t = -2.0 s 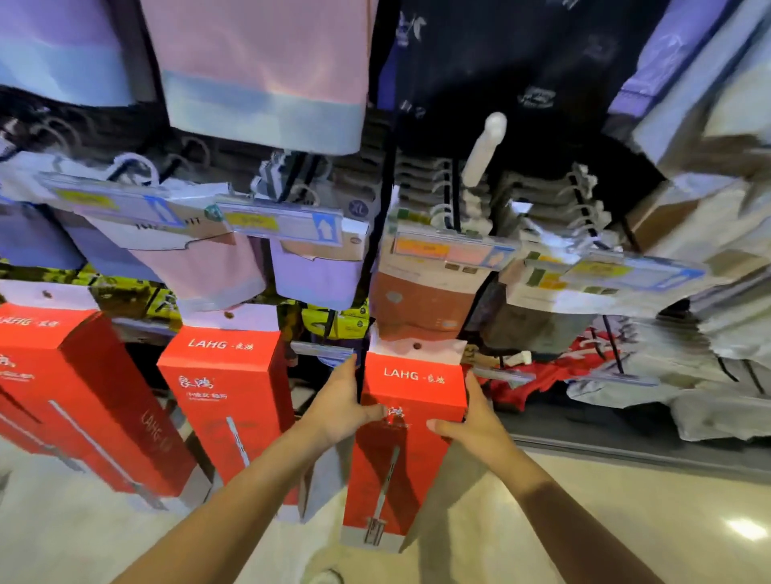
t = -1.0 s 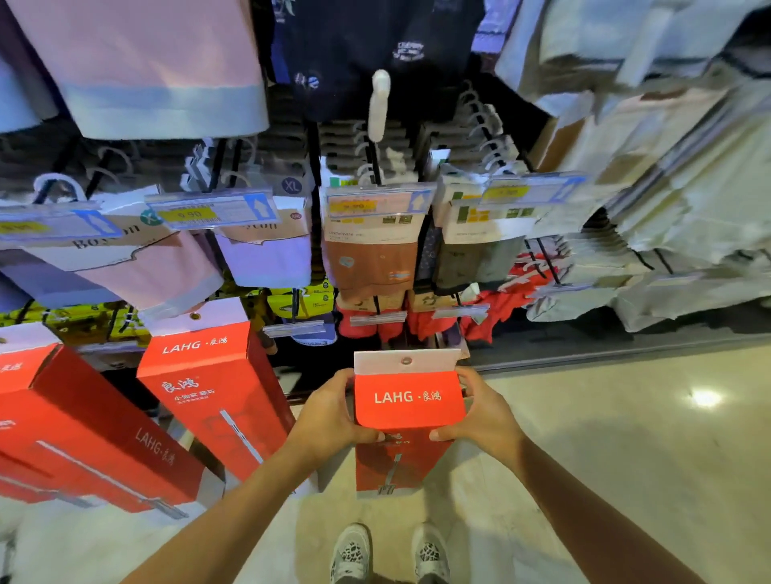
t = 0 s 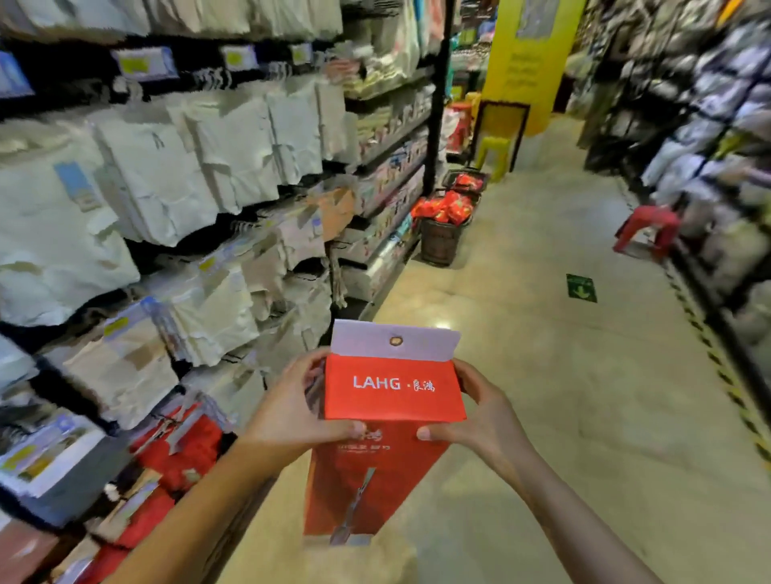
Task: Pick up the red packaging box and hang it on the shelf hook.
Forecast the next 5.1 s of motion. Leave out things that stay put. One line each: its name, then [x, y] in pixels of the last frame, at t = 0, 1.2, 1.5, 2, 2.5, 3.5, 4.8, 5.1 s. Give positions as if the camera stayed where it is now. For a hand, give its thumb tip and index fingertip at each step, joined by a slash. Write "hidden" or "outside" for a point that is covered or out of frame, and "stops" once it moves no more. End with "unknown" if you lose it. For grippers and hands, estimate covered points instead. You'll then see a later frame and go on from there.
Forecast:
red mop packaging box: [376, 443] outside outside outside outside outside hidden hidden
left hand: [362, 433]/[342, 351] outside outside outside outside outside unknown
right hand: [419, 442]/[432, 359] outside outside outside outside unknown

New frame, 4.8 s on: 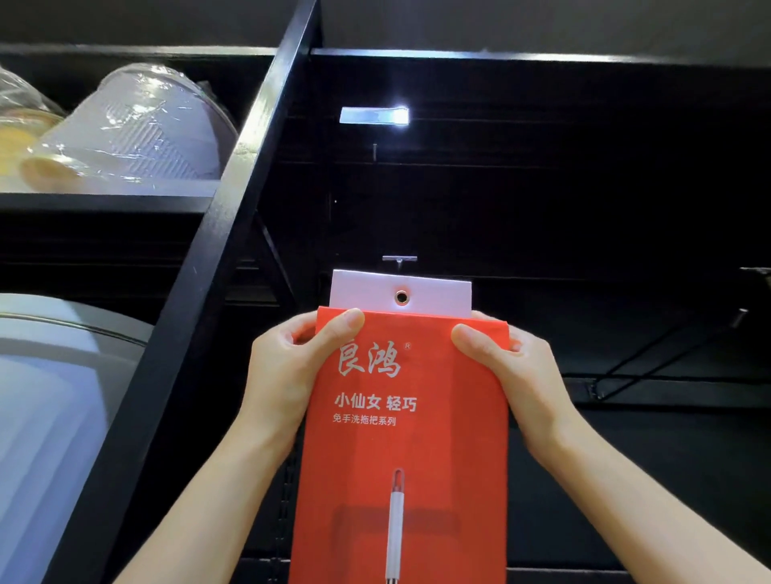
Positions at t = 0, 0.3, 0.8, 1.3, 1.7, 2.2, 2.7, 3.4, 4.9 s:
red mop packaging box: [404, 458] [397, 447] [399, 451] [394, 494] [398, 517] [400, 512] [392, 492] [392, 532] [391, 544]
left hand: [363, 317]/[363, 325] [357, 319]/[360, 331] [355, 323]/[364, 340] [365, 339]/[369, 357] [364, 355]/[368, 377] [372, 369]/[373, 378] [374, 372]/[372, 392] [373, 394]/[370, 408] [371, 410]/[368, 421]
right hand: [456, 328]/[439, 313] [444, 331]/[428, 317] [440, 333]/[427, 341] [424, 351]/[424, 365] [419, 359]/[423, 375] [433, 371]/[424, 381] [426, 377]/[418, 392] [417, 394]/[414, 407] [412, 410]/[411, 422]

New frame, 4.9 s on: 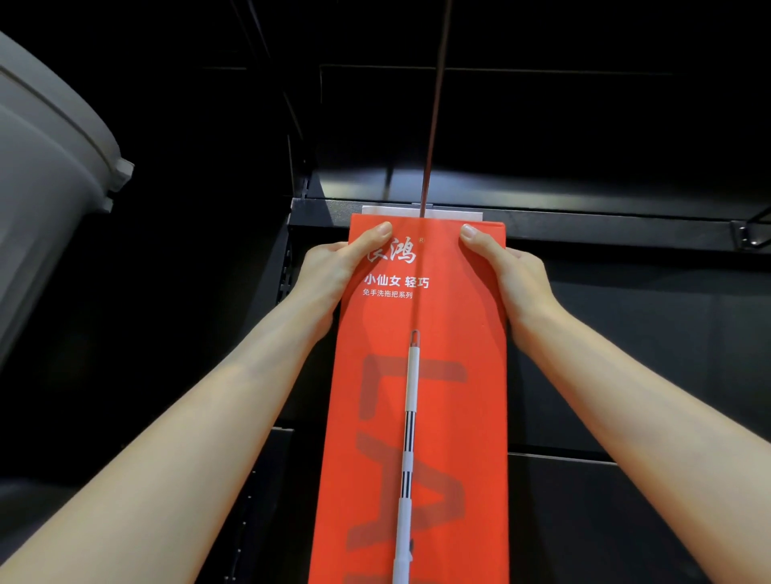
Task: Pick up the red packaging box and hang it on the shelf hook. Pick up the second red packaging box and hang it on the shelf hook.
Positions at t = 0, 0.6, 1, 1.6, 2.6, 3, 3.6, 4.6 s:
red mop packaging box: [416, 415] [409, 487] [394, 545] [402, 556] stops
left hand: [392, 229]/[387, 255] [380, 336]/[366, 326] outside/[322, 544] outside unknown
right hand: [459, 231]/[453, 259] [457, 405]/[463, 372] outside/[452, 541] outside unknown

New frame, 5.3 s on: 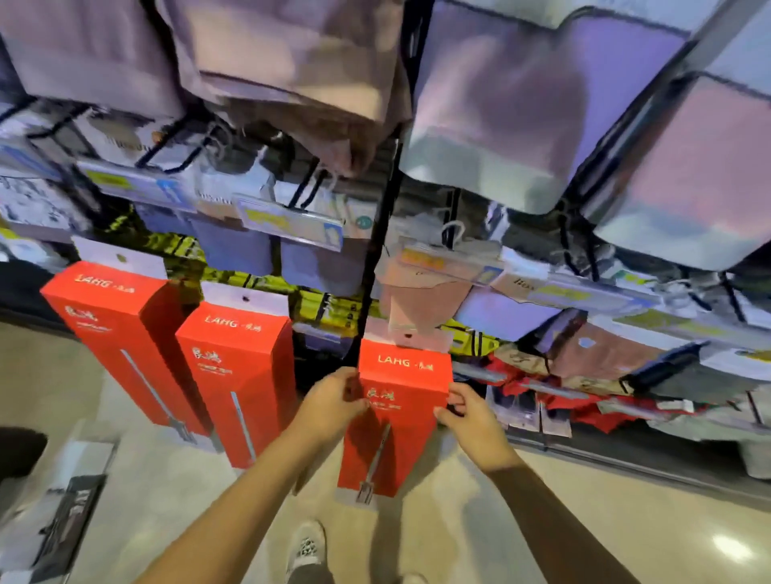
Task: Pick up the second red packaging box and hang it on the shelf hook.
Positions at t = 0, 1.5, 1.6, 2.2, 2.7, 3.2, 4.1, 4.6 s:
red mop packaging box: [392, 415] [409, 514] [437, 545] outside hidden hidden hidden hidden
left hand: [366, 407]/[363, 377] outside/[413, 488] outside/[474, 553] unknown
right hand: [435, 414]/[440, 391] outside/[486, 536] outside unknown

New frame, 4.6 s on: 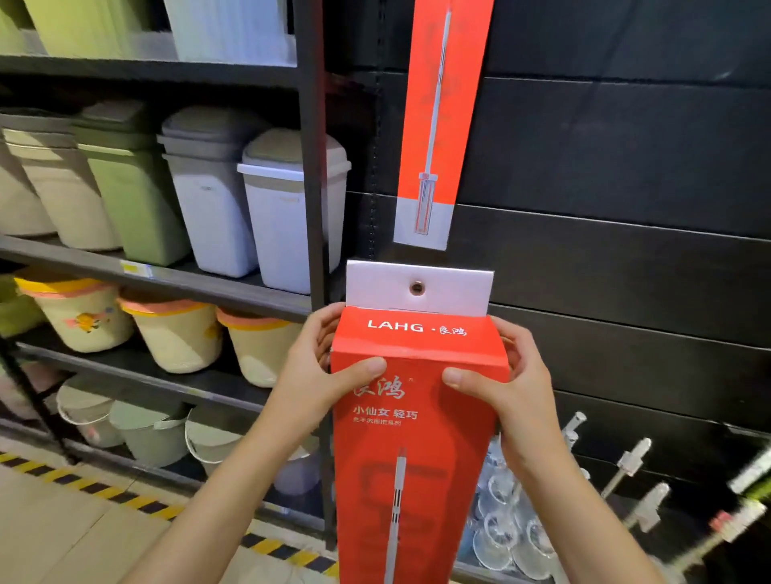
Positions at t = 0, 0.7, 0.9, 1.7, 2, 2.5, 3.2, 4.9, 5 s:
red mop packaging box: [410, 446] [430, 249] [425, 213] [441, 68] [443, 21] outside outside outside outside
left hand: [384, 368]/[354, 301] [420, 207]/[404, 178] [412, 172]/[402, 146] outside outside outside outside outside outside
right hand: [446, 387]/[475, 318] [458, 225]/[476, 192] [453, 191]/[472, 161] [475, 15]/outside outside outside outside outside outside

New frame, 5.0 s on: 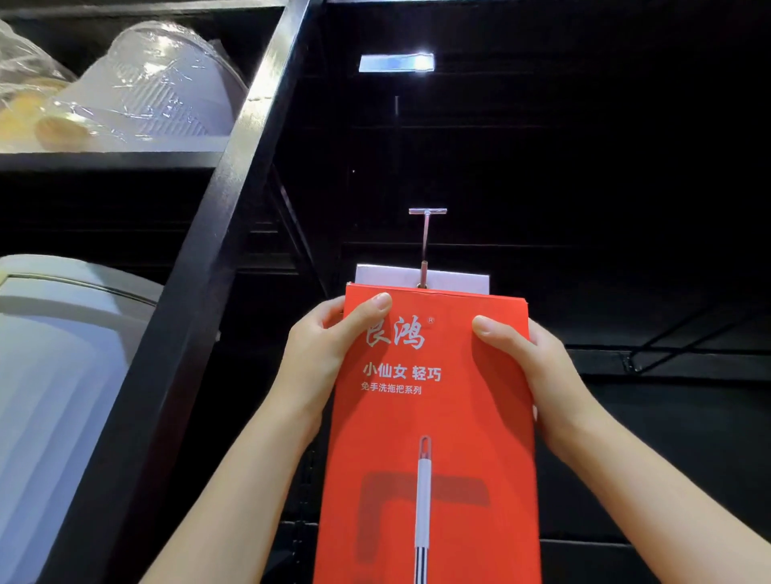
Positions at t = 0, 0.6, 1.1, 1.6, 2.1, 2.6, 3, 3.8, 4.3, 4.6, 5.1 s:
red mop packaging box: [430, 442] [429, 439] [425, 440] [421, 470] [418, 483] [420, 490] [421, 494] [417, 504] outside outside outside
left hand: [397, 304]/[387, 307] [380, 306]/[381, 309] [386, 321]/[390, 332] [388, 347]/[389, 354] [387, 359]/[390, 367] [385, 367]/[390, 371] [388, 361]/[399, 374] [388, 380]/[394, 380] outside outside outside

